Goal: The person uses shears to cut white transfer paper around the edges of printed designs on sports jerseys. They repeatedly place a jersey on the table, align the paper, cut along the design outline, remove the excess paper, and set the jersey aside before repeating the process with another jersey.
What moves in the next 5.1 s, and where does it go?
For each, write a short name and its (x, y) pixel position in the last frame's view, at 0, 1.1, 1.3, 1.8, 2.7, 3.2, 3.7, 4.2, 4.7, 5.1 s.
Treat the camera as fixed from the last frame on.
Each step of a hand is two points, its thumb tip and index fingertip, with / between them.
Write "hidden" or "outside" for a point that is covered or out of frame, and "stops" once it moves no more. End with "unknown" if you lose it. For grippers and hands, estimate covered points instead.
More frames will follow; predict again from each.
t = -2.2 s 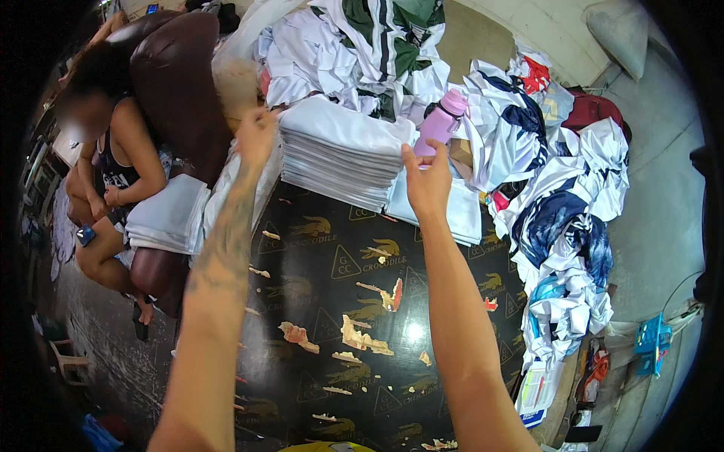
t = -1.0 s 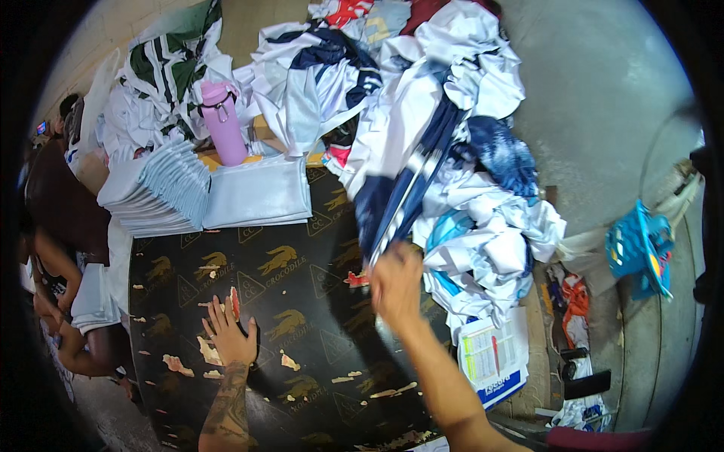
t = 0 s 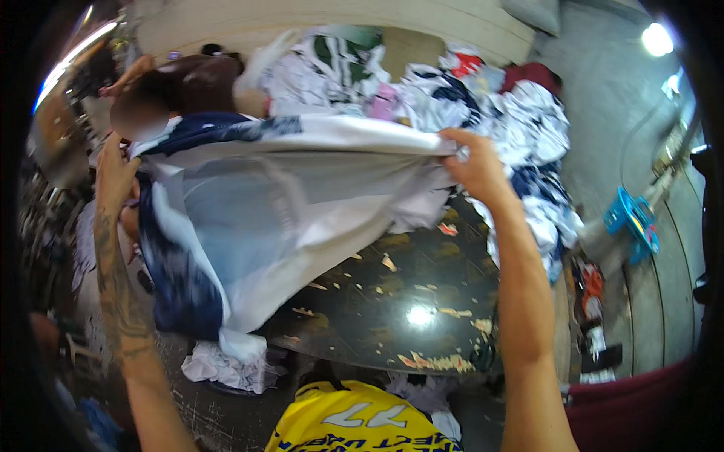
navy and white printed jersey fabric with number 6: (266, 209) (322, 307) (325, 289) (314, 292) (375, 264) (373, 263) (375, 278) (364, 283) (360, 281) (368, 285)
green-handled shears: hidden hidden hidden hidden hidden (499, 378) (441, 384) (420, 365) (385, 331) (360, 304)
left hand: (131, 160)/(135, 143) (248, 287)/(243, 272) (258, 214)/(252, 206) (263, 263)/(244, 239) (322, 261)/(313, 234) (401, 375)/(400, 373) (401, 378)/(402, 373) (403, 379)/(404, 375) (405, 389)/(405, 381) (401, 372)/(402, 374)
right hand: (440, 175)/(446, 146) (382, 345)/(394, 321) (414, 286)/(425, 264) (391, 369)/(410, 348) (458, 353)/(483, 339) (493, 395)/(494, 398) (448, 408)/(455, 402) (423, 384)/(434, 388) (384, 349)/(406, 357) (352, 317)/(373, 327)

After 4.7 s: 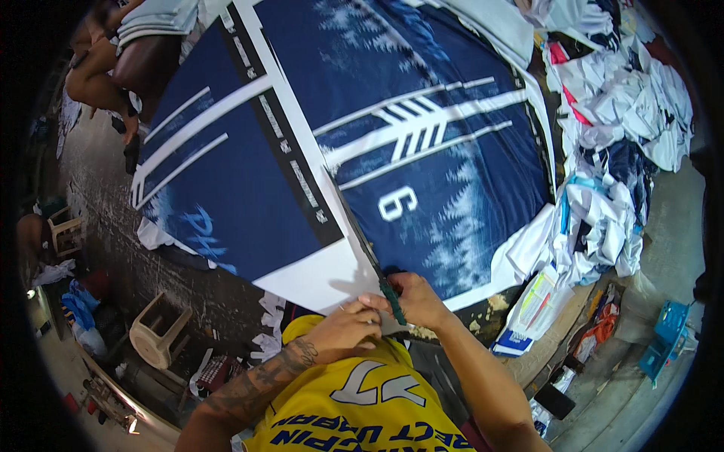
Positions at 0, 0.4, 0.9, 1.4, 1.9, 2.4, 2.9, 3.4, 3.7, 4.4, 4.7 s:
navy and white printed jersey fabric with number 6: (368, 153) (379, 160) (383, 147) (381, 106) (412, 120) (412, 120) (412, 120) (412, 120) (329, 181) (620, 248) (681, 261)
navy printed jersey panel with pale reverse: hidden hidden hidden hidden (278, 203) (309, 375) (498, 382) (500, 131) (447, 152) hidden hidden
green-handled shears: (376, 267) (354, 221) (311, 126) (279, 45) (459, 209) (525, 314) stops
left hand: (372, 349)/(375, 337) (376, 334)/(376, 328) (390, 323)/(390, 337) (238, 57)/(232, 58) (175, 163)/(151, 149) (331, 401)/(317, 373) (384, 234)/(388, 208) (326, 9)/(343, 8) (285, 31)/(305, 21) (227, 29)/(231, 19) (136, 24)/(148, 9)
right hand: (365, 303)/(389, 306) (332, 246)/(361, 258) (285, 149)/(324, 180) (256, 54)/(288, 84) (436, 232)/(446, 250) (441, 382)/(496, 341) (631, 431)/(639, 422) (462, 314)/(474, 303) (416, 308)/(417, 308) unknown

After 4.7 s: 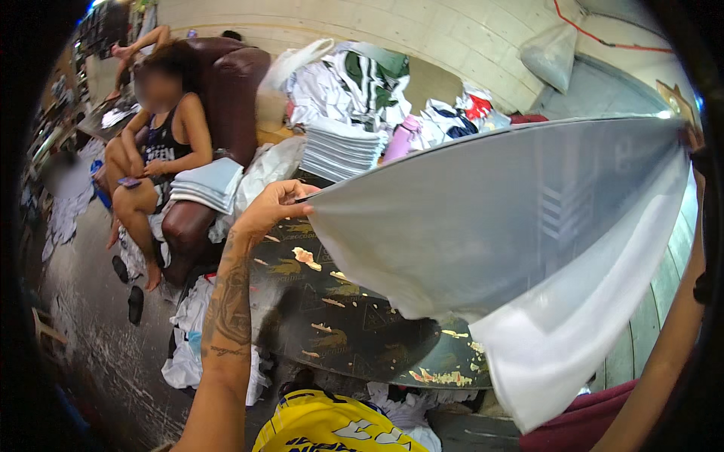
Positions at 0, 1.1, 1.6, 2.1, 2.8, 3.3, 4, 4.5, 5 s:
navy and white printed jersey fabric with number 6: (520, 232) (549, 290) (530, 240) (524, 253) (458, 307) (369, 338) (401, 270) (359, 281) (357, 299)
navy printed jersey panel with pale reverse: (509, 215) (532, 290) (529, 222) (526, 237) (501, 337) (385, 340) (427, 263) (362, 282) (359, 296)
left hand: (312, 211)/(309, 205) (440, 368)/(436, 357) (350, 245)/(342, 244) (346, 206)/(344, 200) (177, 79)/(182, 65) (107, 84)/(105, 78) (89, 184)/(100, 173) (205, 304)/(208, 303) (242, 295)/(235, 280)
right hand: (689, 125)/(688, 125) (676, 112)/(676, 108) unknown

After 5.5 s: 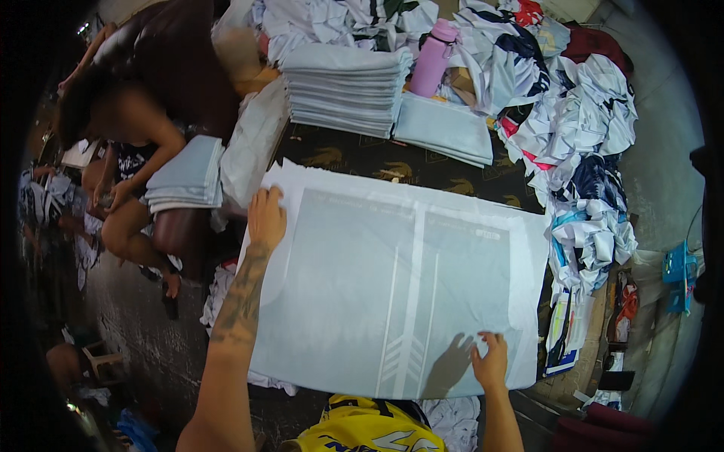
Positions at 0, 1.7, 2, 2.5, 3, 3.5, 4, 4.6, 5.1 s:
navy and white printed jersey fabric with number 6: (390, 288) (444, 303) (445, 317) (460, 333) (463, 329) (474, 320) (470, 315) (469, 310) (452, 293)
navy printed jersey panel with pale reverse: (390, 288) (444, 303) (445, 317) (460, 333) (463, 329) (474, 320) (470, 315) (469, 310) (452, 293)
green-handled shears: (562, 333) (561, 349) (484, 448) (468, 418) (484, 394) (503, 376) (526, 335) (519, 356) (495, 355)
left hand: (289, 201)/(289, 183) (476, 392)/(470, 393) (460, 387)/(455, 386) (467, 393)/(461, 395) (467, 400)/(461, 403) (473, 406)/(473, 411) (492, 366)/(497, 356) (481, 384)/(486, 376) (472, 393)/(476, 386)
right hand: (475, 348)/(480, 336) (550, 366)/(551, 366) outside (445, 437)/(451, 441) (467, 412)/(460, 417) (491, 383)/(486, 399) (543, 357)/(543, 348) (522, 382)/(531, 381) (484, 383)/(482, 392)

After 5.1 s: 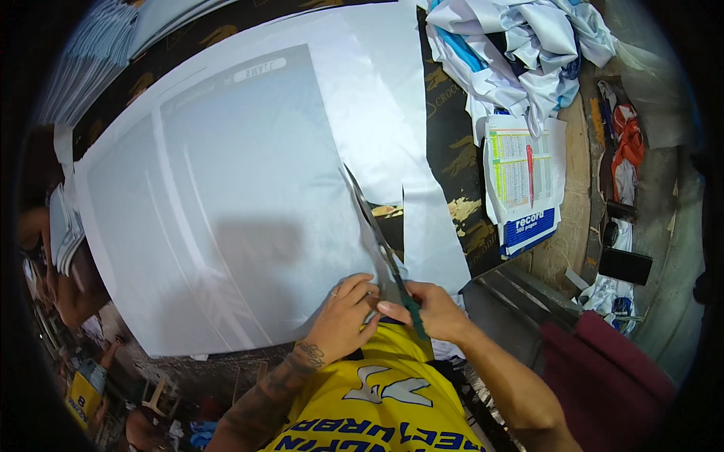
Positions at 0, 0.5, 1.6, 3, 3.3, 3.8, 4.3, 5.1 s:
navy and white printed jersey fabric with number 6: (249, 192) (239, 182) (224, 192) (209, 188) (193, 189) (151, 195) (180, 205) (202, 209)
navy printed jersey panel with pale reverse: (249, 192) (239, 182) (224, 192) (209, 188) (193, 189) (151, 195) (180, 205) (202, 209)
green-handled shears: (387, 254) (358, 196) (402, 76) (284, 53) (253, 67) (214, 80) (173, 103) (122, 137)
left hand: (375, 316)/(378, 304) (370, 323)/(370, 315) (302, 102)/(293, 78) (342, 114)/(321, 82) (320, 112)/(304, 84) (142, 179)/(132, 164) (260, 234)/(262, 218) (313, 259)/(316, 241)
right hand: (379, 306)/(395, 310) (338, 239)/(365, 265) (432, 103)/(451, 103) (313, 71)/(347, 41) (277, 83)/(318, 49) (226, 100)/(266, 60) (184, 122)/(213, 72) (130, 158)/(148, 114)

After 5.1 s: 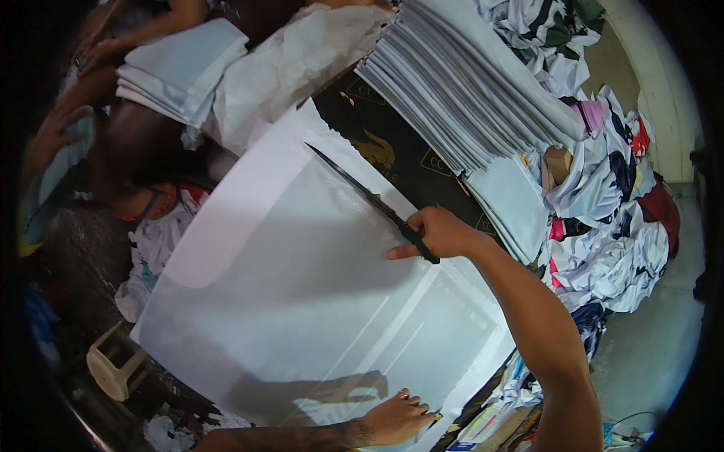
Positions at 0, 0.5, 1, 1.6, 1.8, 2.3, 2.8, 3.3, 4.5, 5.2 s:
navy and white printed jersey fabric with number 6: (322, 299) (364, 302) (399, 340) (392, 375) (385, 368) (392, 383) (385, 368) (384, 367) (399, 338) (401, 328)
navy printed jersey panel with pale reverse: (322, 299) (364, 302) (399, 340) (392, 375) (385, 368) (392, 383) (385, 368) (384, 367) (399, 338) (401, 328)
green-handled shears: (385, 209) (503, 395) outside (317, 446) (313, 441) (304, 419) (238, 402) (244, 386) (336, 376) (349, 307)
left hand: (419, 429)/(424, 421) (466, 381)/(484, 349) (264, 403)/(263, 383) (297, 421)/(297, 417) (297, 423)/(298, 421) (280, 436)/(285, 433) (273, 320)/(279, 306) (267, 328)/(272, 306) (259, 340)/(262, 311) (254, 343)/(256, 314)
right hand: (386, 259)/(428, 253) (469, 431)/(482, 421) outside outside outside (291, 432)/(308, 438) (215, 408)/(199, 406) (212, 386)/(200, 391) (319, 406)/(324, 409) (326, 334)/(335, 354)

